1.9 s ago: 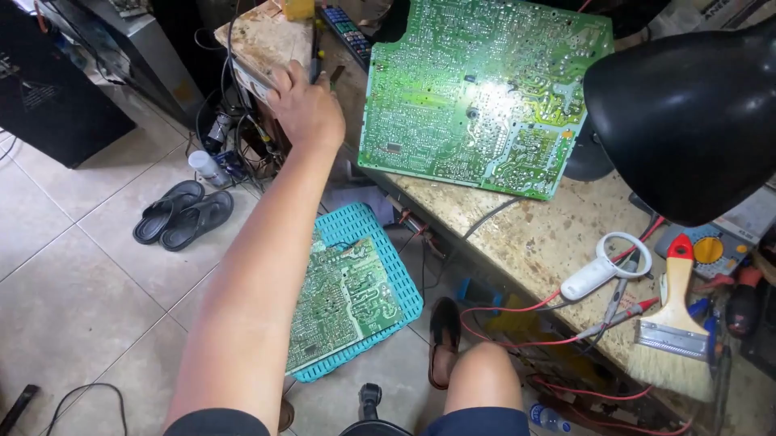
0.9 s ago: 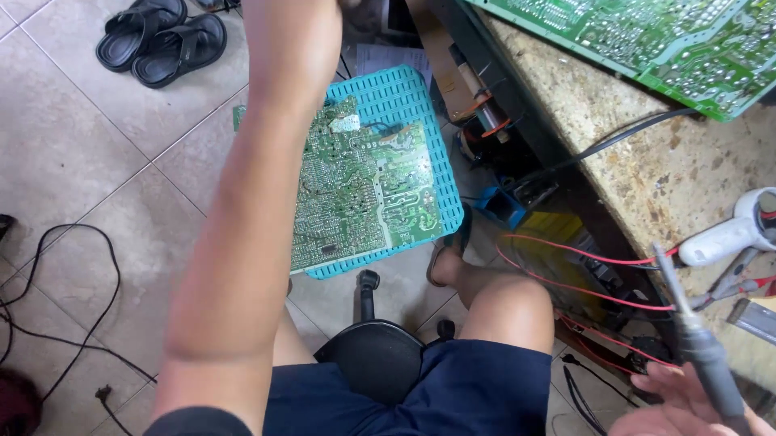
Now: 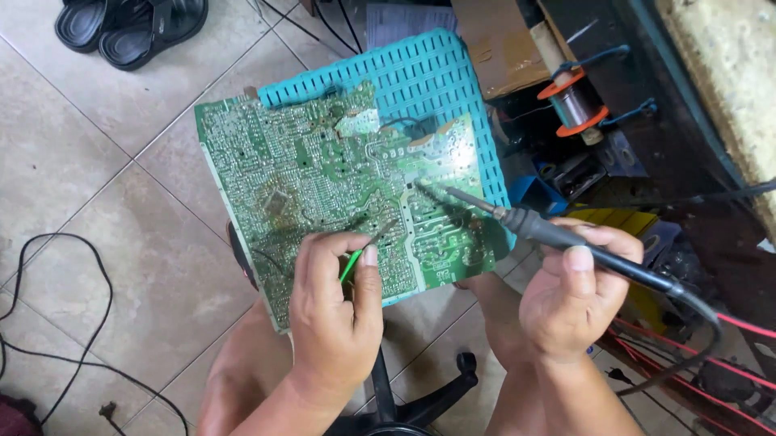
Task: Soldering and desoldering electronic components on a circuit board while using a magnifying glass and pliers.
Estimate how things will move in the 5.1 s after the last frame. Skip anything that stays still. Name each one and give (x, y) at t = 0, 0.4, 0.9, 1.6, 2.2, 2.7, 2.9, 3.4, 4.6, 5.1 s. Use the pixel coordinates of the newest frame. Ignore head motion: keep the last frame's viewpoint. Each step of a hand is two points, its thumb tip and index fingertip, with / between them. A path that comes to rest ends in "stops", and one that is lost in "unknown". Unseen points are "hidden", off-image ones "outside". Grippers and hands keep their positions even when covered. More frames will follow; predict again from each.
black soldering iron: (548, 234) (534, 221) (549, 228) (525, 246) (525, 215) (519, 218) (516, 226) (514, 228) (504, 226) (500, 225)
green-handled metal tweezers: (361, 252) (368, 248) (367, 241) (356, 220) (362, 210) (374, 218) (380, 221) (385, 220) (395, 227) (393, 227)
left hand: (364, 257)/(360, 242) (375, 245)/(376, 230) (375, 243)/(371, 235) (368, 221)/(361, 207) (375, 213)/(370, 198) (384, 218)/(380, 213) (387, 224)/(383, 220) (385, 214)/(383, 195) (391, 216)/(386, 196) (395, 216)/(390, 196)
right hand: (580, 256)/(587, 238) (559, 238)/(551, 221) (581, 247)/(577, 230) (558, 249)/(562, 236) (559, 221)/(556, 213) (551, 230)/(554, 221) (546, 239)/(555, 225) (541, 238)/(551, 225) (527, 240)/(537, 228) (521, 239)/(530, 226)

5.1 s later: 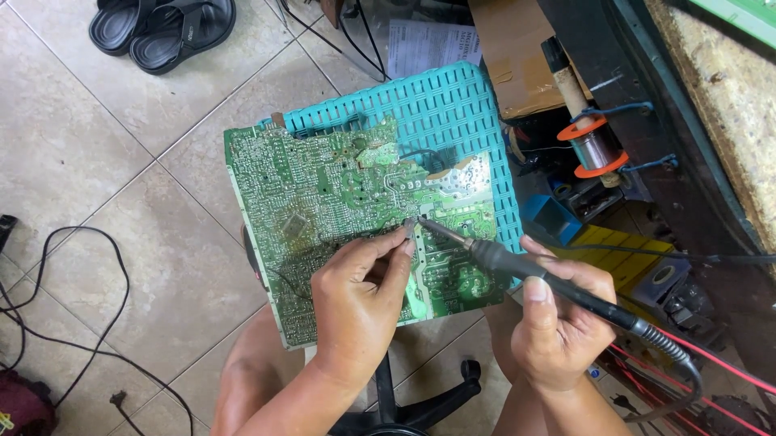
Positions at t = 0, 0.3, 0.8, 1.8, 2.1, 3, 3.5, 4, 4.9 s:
black soldering iron: (515, 265) (515, 266) (517, 264) (497, 364) (459, 354) (439, 371) (421, 361) (417, 355) (417, 352)
broken green circuit board: (361, 224) (361, 224) (361, 224) (361, 224) (353, 240) (373, 273) stops
green-handled metal tweezers: (409, 260) (408, 260) (409, 263) (189, 187) (211, 217) (302, 226) (289, 228) stops
left hand: (411, 250)/(408, 230) (411, 251)/(407, 230) (409, 250)/(405, 228) (189, 191)/(209, 189) (255, 200)/(248, 213) (353, 226)/(322, 195) (341, 227)/(311, 217) stops
right hand: (536, 282)/(545, 268) (534, 286)/(546, 270) (537, 281)/(547, 266) (489, 373)/(515, 353) (444, 371)/(467, 347) (418, 371)/(442, 355) (404, 356)/(420, 344) (401, 351)/(415, 340) (401, 342)/(409, 340)

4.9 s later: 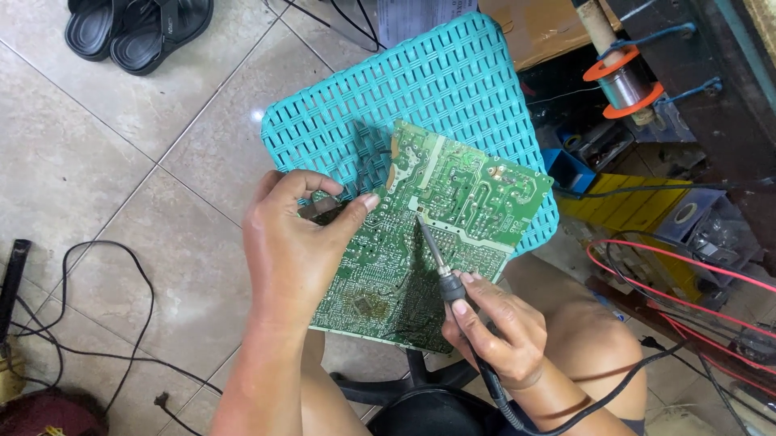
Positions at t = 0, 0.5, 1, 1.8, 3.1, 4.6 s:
black soldering iron: (464, 315) (461, 315) (504, 322) (736, 425) (650, 382) (505, 321)
strand of solder wire: hidden hidden hidden (554, 82) (464, 241) (508, 174)
left hand: (372, 197)/(340, 195) (371, 198)/(341, 195) (359, 174)/(311, 153) (553, 134)/(558, 101) (365, 332)/(382, 314) (389, 239)/(394, 242)
right hand: (445, 308)/(457, 304) (447, 309)/(455, 304) (482, 329)/(503, 316) (706, 419)/(744, 425) (634, 388)/(662, 369) (488, 317)/(513, 302)

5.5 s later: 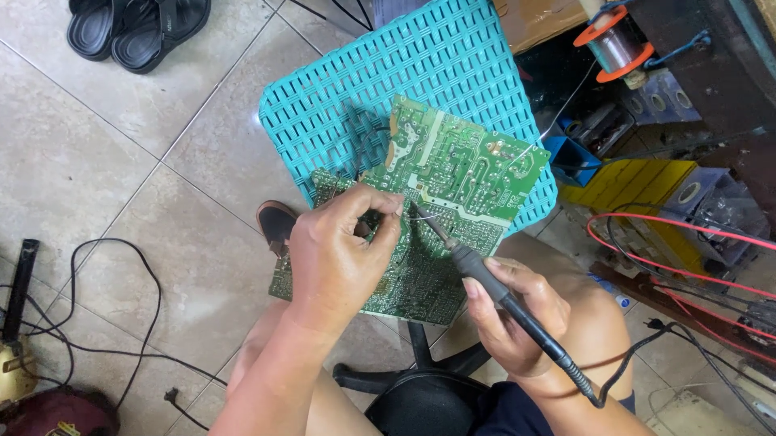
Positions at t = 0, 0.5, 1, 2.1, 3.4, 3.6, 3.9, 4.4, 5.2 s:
black soldering iron: (487, 282) (487, 278) (493, 269) (529, 276) (472, 289) (472, 288) (498, 302) (481, 291) (476, 288)
green-handled metal tweezers: hidden hidden hidden hidden (356, 199) (367, 204) (366, 205) (370, 203) (393, 195)
strand of solder wire: (497, 176) (499, 175) (499, 171) (491, 101) stops
left hand: (387, 216)/(393, 217) (387, 214)/(395, 213) (387, 213)/(395, 212) (300, 147)/(283, 143) (373, 196)/(372, 186) (384, 199)/(383, 194) (384, 199)/(388, 191) (386, 197)/(391, 187) (389, 196)/(400, 183)
right hand: (472, 285)/(494, 269) (473, 284)/(495, 264) (481, 274)/(499, 256) (521, 285)/(538, 265) (457, 291)/(463, 278) (457, 290)/(463, 278) (474, 299)/(490, 286) (465, 291)/(476, 279) (459, 288)/(469, 275)

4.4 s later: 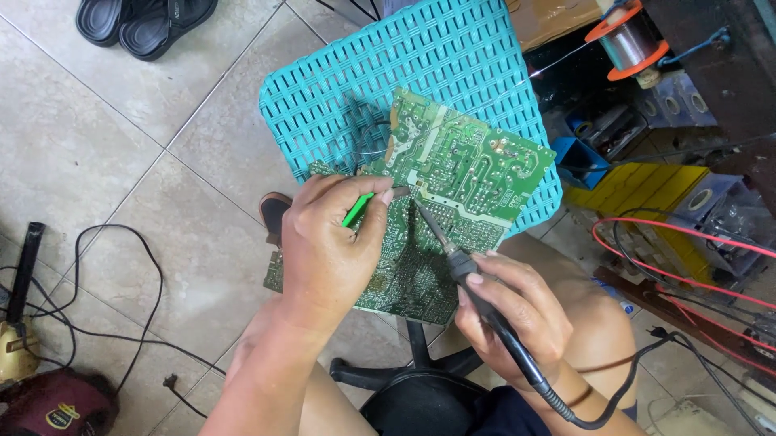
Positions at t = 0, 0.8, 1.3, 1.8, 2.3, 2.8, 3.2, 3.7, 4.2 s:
green-handled metal tweezers: (367, 199) (391, 191) (394, 190) (396, 189) (395, 190) (395, 190) (397, 191) stops
left hand: (384, 193)/(389, 183) (387, 191)/(399, 179) (388, 192)/(399, 179) (389, 191)/(398, 178) (389, 192)/(398, 179) (389, 193)/(398, 180) (388, 191)/(402, 182) (389, 187)/(403, 183) (366, 206)/(403, 185)

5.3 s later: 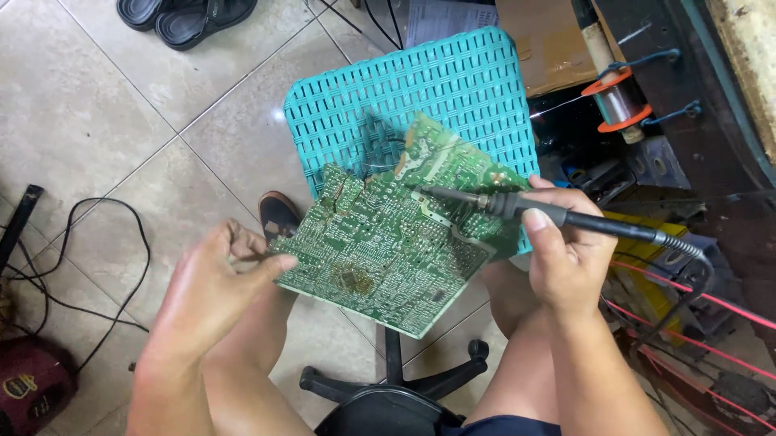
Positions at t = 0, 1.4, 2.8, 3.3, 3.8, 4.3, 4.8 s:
black soldering iron: (531, 210) (558, 220) (534, 257) (611, 280) (606, 334) (605, 303) (578, 272)
broken green circuit board: (398, 228) (406, 170) (400, 186) stops
green-handled metal tweezers: (252, 257) (306, 163) (306, 194) (507, 79) outside (320, 73) (203, 168)
strand of solder wire: (552, 108) (552, 108) (552, 108) (536, 98) (504, 54) (529, 39) (430, 93)
left hand: (285, 252)/(239, 255) (354, 137)/(303, 161) (343, 162)/(301, 193) (498, 109)/(484, 104) (460, 31)/(434, 19) outside (265, 151)/(222, 189)
right hand: (534, 214)/(528, 203) (559, 217)/(551, 209) (513, 259)/(531, 240) (591, 279)/(624, 266) (583, 328)/(614, 318) (583, 297)/(615, 286) (559, 268)/(580, 254)

